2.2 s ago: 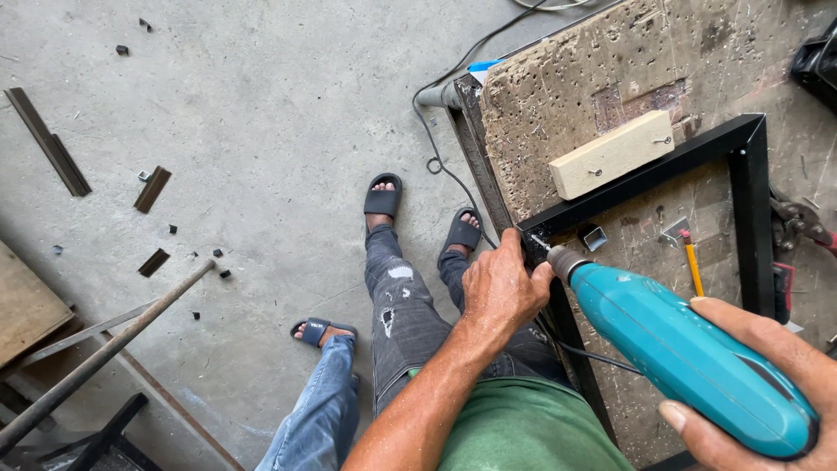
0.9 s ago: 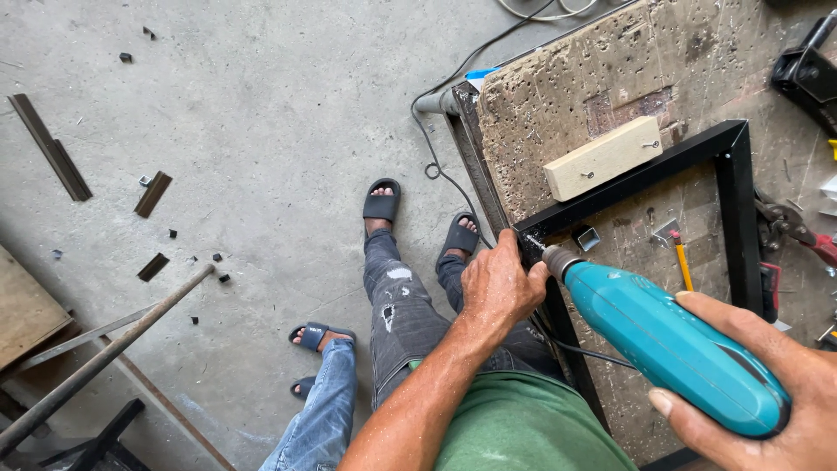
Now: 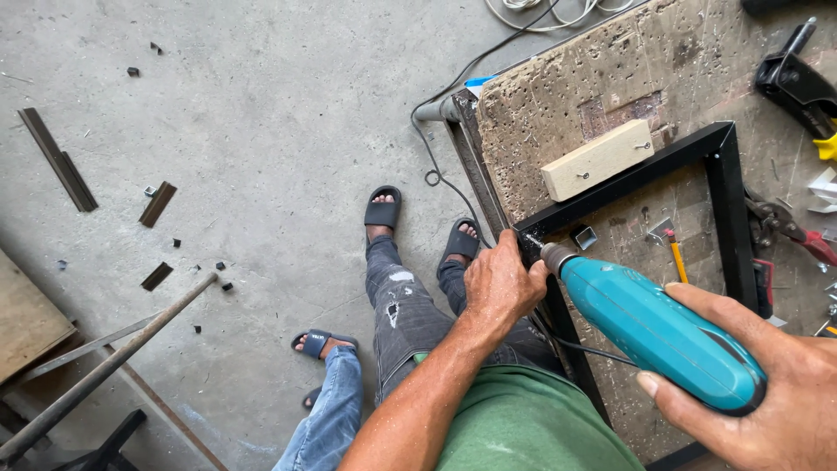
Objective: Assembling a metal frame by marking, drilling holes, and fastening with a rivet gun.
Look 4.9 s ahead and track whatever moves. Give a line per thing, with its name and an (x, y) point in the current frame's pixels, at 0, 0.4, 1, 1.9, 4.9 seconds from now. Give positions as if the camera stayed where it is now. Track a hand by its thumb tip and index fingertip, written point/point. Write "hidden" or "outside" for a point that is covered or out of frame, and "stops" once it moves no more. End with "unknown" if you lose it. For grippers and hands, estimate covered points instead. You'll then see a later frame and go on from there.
left hand: (542, 264)/(513, 253) (542, 263)/(513, 254) (542, 263)/(512, 253) (544, 264)/(511, 253) (583, 220)/(555, 220)

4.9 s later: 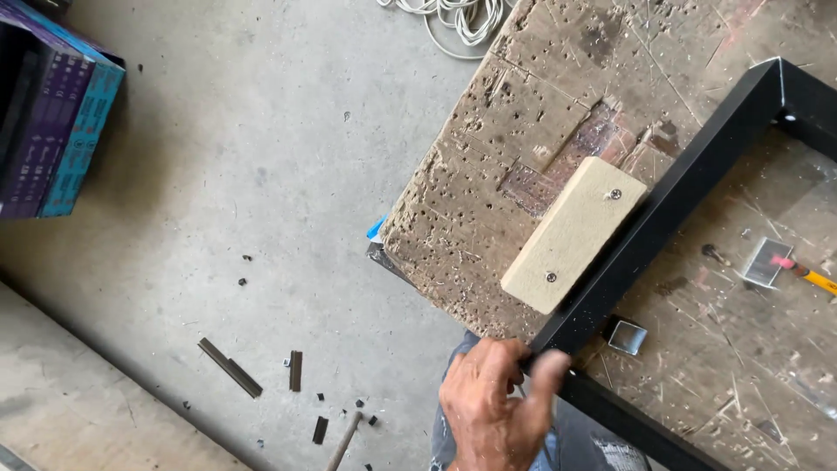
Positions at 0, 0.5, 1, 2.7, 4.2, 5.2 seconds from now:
small aluminium angle bracket: (765, 263) (765, 263) (765, 263) (765, 263) (544, 347) (539, 346)
left hand: (564, 353)/(530, 360) outside outside outside (535, 392)/(535, 393) (546, 392)/(528, 380)

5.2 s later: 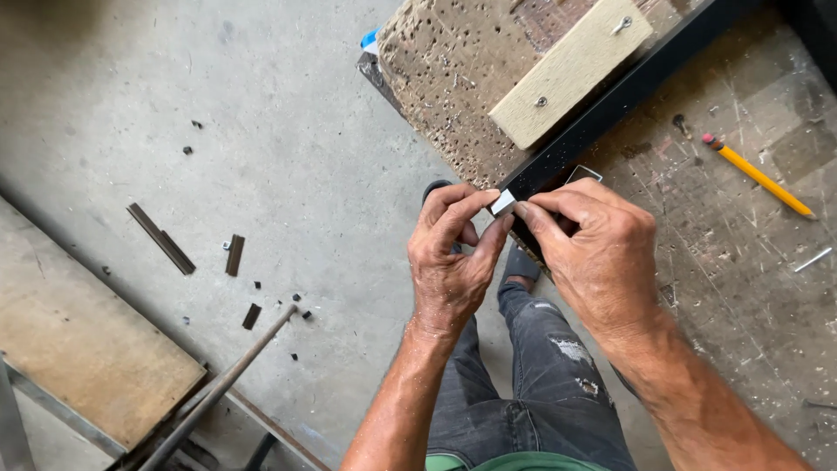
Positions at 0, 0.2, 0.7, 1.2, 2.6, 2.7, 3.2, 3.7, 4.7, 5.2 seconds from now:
small aluminium angle bracket: (502, 203) (503, 202) (529, 190) (512, 203) (508, 204) (507, 203) (516, 200) stops
left hand: (507, 213)/(496, 194) (505, 214)/(493, 195) (518, 226)/(475, 191) (513, 219)/(490, 203) (508, 214)/(487, 203) (508, 214)/(487, 203) (491, 211)/(462, 197) (481, 203)/(457, 195) (495, 207)/(473, 196) (506, 211)/(479, 200)
right hand: (522, 201)/(524, 199) (524, 207)/(528, 183) (530, 186)/(523, 178) (516, 194)/(503, 193) (509, 188)/(497, 192) (511, 187)/(495, 192) (513, 175)/(490, 185) (520, 173)/(492, 187) (508, 178)/(491, 189) (503, 180)/(490, 187)

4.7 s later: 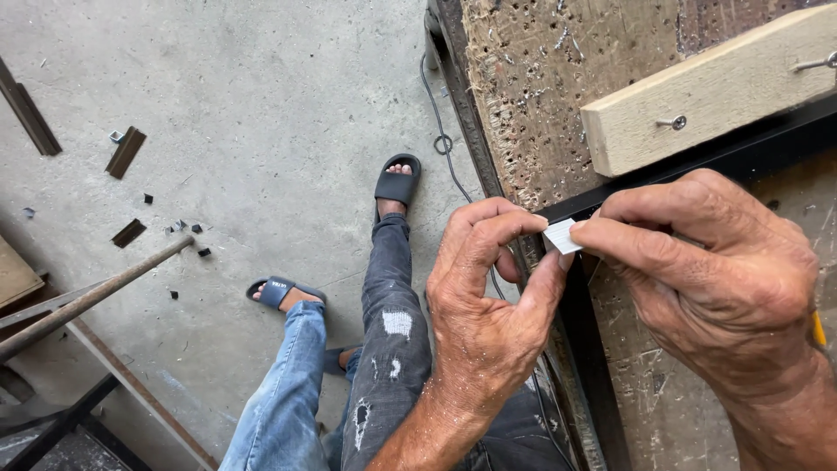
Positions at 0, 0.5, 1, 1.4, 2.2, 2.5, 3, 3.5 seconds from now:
right hand: (601, 217)/(575, 224) (591, 215)/(573, 220) (587, 214)/(573, 223) (586, 213)/(574, 220) (608, 216)/(576, 218) (621, 219)/(576, 222) (613, 226)/(572, 222) (608, 218)/(574, 216)

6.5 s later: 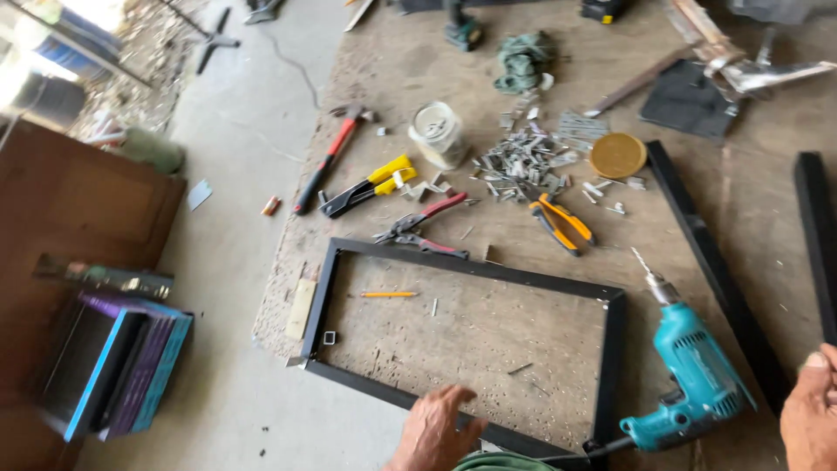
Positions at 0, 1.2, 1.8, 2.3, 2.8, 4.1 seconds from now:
yellow-handled rivet gun: (369, 188) (367, 214) (602, 191) (617, 290) (569, 309) (493, 406)
blind rivet: hidden hidden hidden hidden (467, 234) (396, 368)
left hand: (481, 415)/(471, 393) (338, 236)/(341, 236) (459, 176)/(469, 169) (471, 172)/(473, 163) (448, 251)/(468, 236) (366, 367)/(389, 365)

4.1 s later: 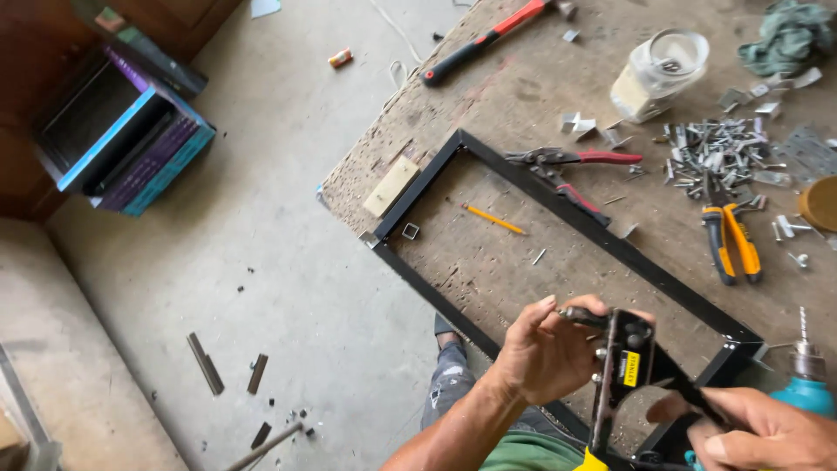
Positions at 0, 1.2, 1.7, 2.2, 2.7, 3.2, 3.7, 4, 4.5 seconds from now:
yellow-handled rivet gun: (625, 392) (448, 272) (435, 266) (427, 265) (432, 262) stops
blind rivet: (558, 311) (412, 244) (399, 246) hidden hidden hidden hidden hidden hidden
left hand: (550, 299)/(594, 314) (351, 231)/(343, 224) (352, 232)/(348, 228) (352, 231)/(348, 228) (351, 231)/(348, 229) (356, 235)/(345, 226) (364, 234)/(353, 230) stops
right hand: (698, 438)/(644, 419) (441, 286)/(445, 279) (431, 277)/(431, 282) (421, 277)/(424, 275) (436, 274)/(431, 263) stops

